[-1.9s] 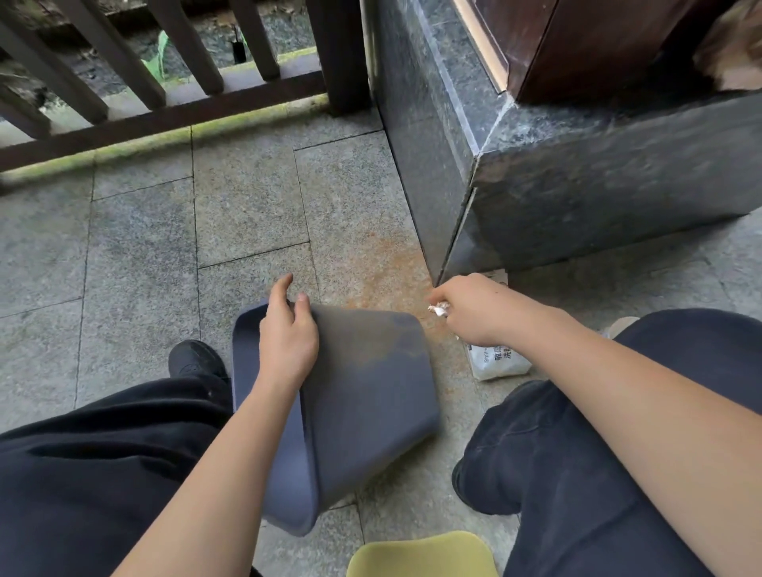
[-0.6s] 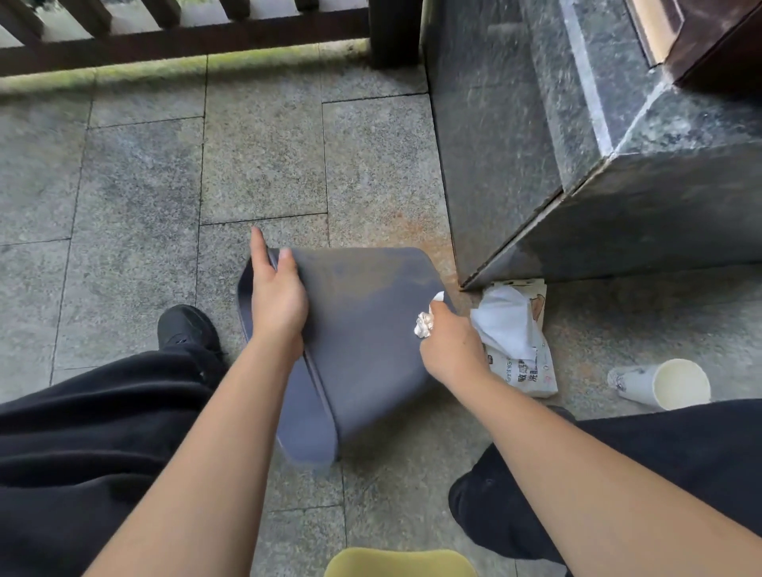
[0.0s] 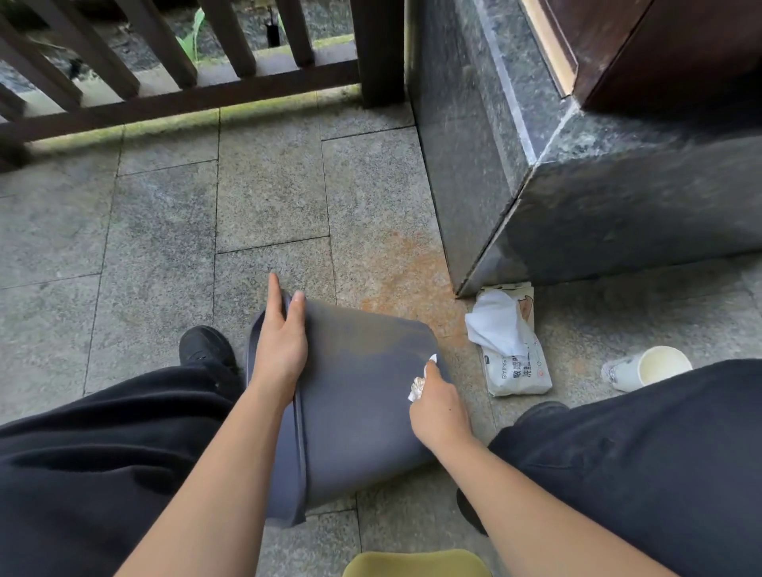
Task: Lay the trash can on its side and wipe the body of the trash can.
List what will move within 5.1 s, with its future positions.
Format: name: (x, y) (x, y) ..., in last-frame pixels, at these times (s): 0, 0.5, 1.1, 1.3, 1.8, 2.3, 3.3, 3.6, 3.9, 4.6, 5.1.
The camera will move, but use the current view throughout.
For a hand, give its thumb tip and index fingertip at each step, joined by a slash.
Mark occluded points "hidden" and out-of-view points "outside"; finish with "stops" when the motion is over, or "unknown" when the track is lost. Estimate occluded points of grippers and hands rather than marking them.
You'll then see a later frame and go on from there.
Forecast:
gray plastic trash can: (349, 401) (340, 396) (344, 394) (350, 393) (348, 393) (350, 385) (361, 407) (377, 370) (388, 359) (382, 345) (401, 362)
crumpled white wet wipe: (418, 385) (362, 350) (405, 344) (337, 355) (399, 347) (430, 357) (450, 372) (457, 342) (433, 300) (461, 298) (412, 315)
left hand: (297, 291)/(270, 270) (296, 286)/(284, 263) (305, 283)/(289, 259) (316, 280)/(298, 259) (322, 281)/(302, 259) (322, 275)/(299, 255) (295, 288)/(311, 284) (307, 279)/(313, 282) (314, 260)/(308, 254) (313, 256)/(312, 246) (321, 293)/(311, 278)
right hand: (424, 393)/(434, 353) (373, 374)/(363, 310) (414, 378)/(397, 338) (359, 381)/(333, 321) (408, 381)/(394, 327) (438, 382)/(434, 337) (455, 375)/(460, 360) (459, 364)/(482, 317) (446, 330)/(443, 269) (464, 324)/(474, 280) (426, 355)/(418, 291)

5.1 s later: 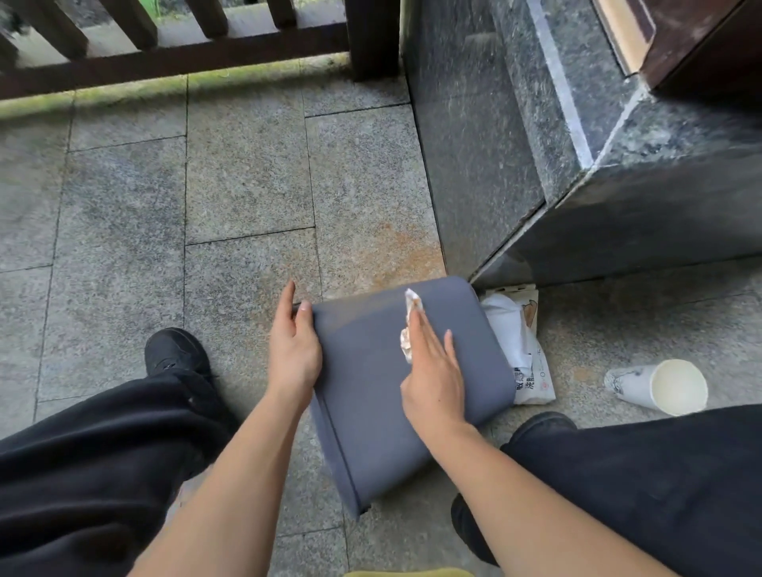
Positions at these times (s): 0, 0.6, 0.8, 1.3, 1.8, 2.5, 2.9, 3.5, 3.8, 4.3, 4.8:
gray plastic trash can: (395, 381) (339, 409) (339, 404) (323, 389) (332, 365) (333, 369) (341, 388) (320, 373) (331, 369) (328, 366) (325, 367)
crumpled white wet wipe: (408, 327) (455, 353) (451, 372) (430, 369) (448, 349) (295, 386) (448, 352) (351, 327) (439, 288) (458, 301) (418, 301)
left hand: (304, 303)/(292, 283) (333, 381)/(292, 328) (303, 355)/(296, 327) (269, 318)/(245, 262) (269, 274)/(273, 231) (269, 276)/(262, 246) (309, 306)/(292, 263) (238, 289)/(218, 262) (254, 280)/(228, 254) (211, 274)/(201, 256) (230, 272)/(218, 250)
right hand: (424, 372)/(416, 301) (466, 369)/(458, 314) (455, 374)/(450, 334) (441, 385)/(438, 335) (458, 362)/(456, 322) (324, 410)/(306, 333) (452, 370)/(459, 329) (380, 337)/(376, 281) (452, 333)/(462, 283) (481, 342)/(480, 287) (409, 320)/(422, 283)

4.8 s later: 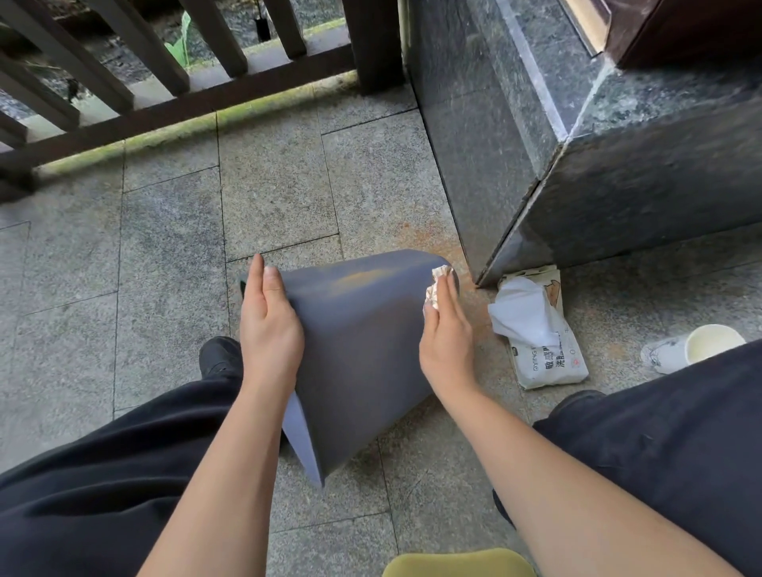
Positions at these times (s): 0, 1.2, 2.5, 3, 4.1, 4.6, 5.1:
gray plastic trash can: (357, 351) (362, 347) (364, 374) (368, 370) (375, 365) stops
crumpled white wet wipe: (437, 287) (473, 307) (464, 314) (307, 332) (358, 337) (411, 309) (460, 304)
left hand: (269, 272)/(257, 256) (296, 272)/(274, 247) (273, 310)/(263, 284) (291, 313)/(270, 290) (306, 301)/(290, 276) (314, 298)/(311, 269) (315, 303)/(306, 266)
right hand: (431, 305)/(440, 271) (477, 315)/(471, 302) (476, 345)/(478, 297) (320, 398)/(302, 344) (341, 373)/(321, 327) (423, 344)/(411, 300) (461, 330)/(457, 296)

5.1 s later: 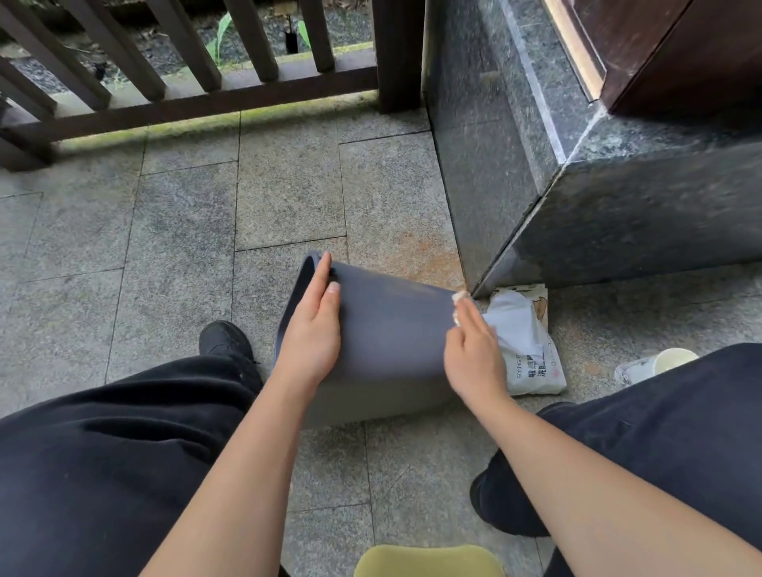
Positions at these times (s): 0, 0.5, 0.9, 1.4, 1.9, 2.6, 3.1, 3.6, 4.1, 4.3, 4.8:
gray plastic trash can: (379, 343) (385, 344) (389, 350) (382, 370) (387, 394) (391, 411) (385, 383) (371, 359) stops
crumpled white wet wipe: (458, 305) (376, 313) (479, 329) (354, 343) (486, 380) (488, 368) (476, 363) (364, 303) (448, 299) (378, 316) (465, 310)
left hand: (334, 285)/(328, 252) (336, 277)/(340, 257) (337, 287)/(337, 256) (313, 301)/(310, 279) (358, 349)/(316, 314) (347, 345)/(340, 308) (359, 325)/(344, 288) (344, 295)/(328, 260) (352, 291)/(339, 251) (348, 294)/(336, 254) (341, 318)/(350, 271)
right hand: (458, 328)/(456, 297) (362, 355)/(338, 300) (479, 362)/(481, 317) (368, 399)/(352, 343) (492, 386)/(486, 395) (491, 388)/(479, 360) (479, 381)/(478, 347) (372, 368)/(360, 304) (453, 346)/(448, 290) (357, 344)/(351, 291) (476, 354)/(466, 306)

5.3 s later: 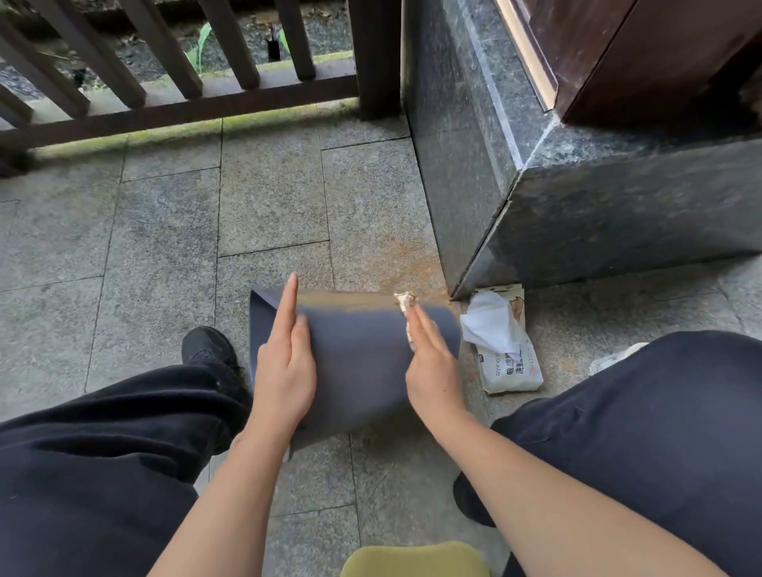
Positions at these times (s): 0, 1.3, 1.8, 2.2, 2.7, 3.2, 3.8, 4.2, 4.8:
gray plastic trash can: (354, 363) (352, 375) (353, 371) (351, 375) (352, 368) (347, 361) (345, 359) (363, 348) (347, 371)
crumpled white wet wipe: (406, 307) (398, 326) (402, 325) (393, 339) (425, 346) (362, 354) (405, 337) (360, 361) (436, 335)
left hand: (301, 316)/(296, 273) (292, 295)/(289, 286) (301, 289)/(291, 279) (287, 308)/(266, 304) (308, 318)/(289, 301) (310, 304)/(293, 293) (316, 303)/(305, 286) (313, 331)/(303, 313) (286, 330)/(275, 318)
right hand: (426, 352)/(410, 303) (419, 356)/(400, 315) (418, 355)/(403, 314) (411, 364)/(394, 327) (439, 366)/(427, 328) (354, 397)/(327, 331) (427, 386)/(414, 330) (376, 402)/(340, 349) (452, 376)/(448, 332)

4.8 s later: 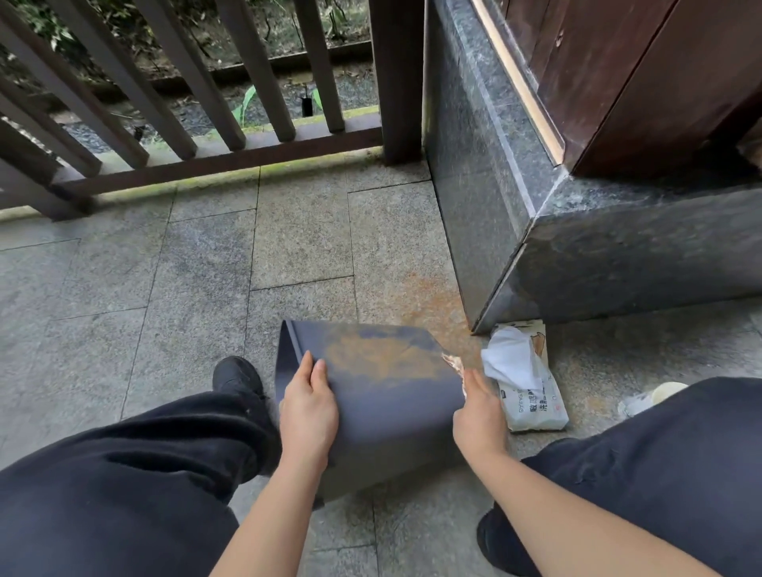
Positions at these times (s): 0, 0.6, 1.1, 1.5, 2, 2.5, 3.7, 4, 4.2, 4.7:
gray plastic trash can: (371, 402) (370, 413) (355, 410) (357, 409) (356, 411) (356, 421) (362, 409) (371, 380) (364, 335) (283, 249)
crumpled white wet wipe: (457, 369) (434, 380) (439, 395) (363, 415) (442, 399) (429, 384) (400, 367) (402, 336) (362, 295) (471, 198)
left hand: (315, 361)/(305, 349) (315, 368)/(305, 360) (306, 345)/(308, 331) (326, 350)/(326, 329) (325, 360)/(318, 334) (315, 363)/(306, 341) (340, 358)/(332, 325) (341, 329)/(324, 293) (332, 274)/(313, 236) (202, 149)/(140, 53)
right hand: (474, 411)/(469, 366) (457, 427)/(440, 377) (453, 421)/(434, 390) (353, 462)/(334, 403) (451, 440)/(444, 393) (449, 432)/(430, 382) (426, 411)/(402, 366) (433, 389)/(405, 337) (403, 360)/(359, 293) (507, 288)/(467, 187)

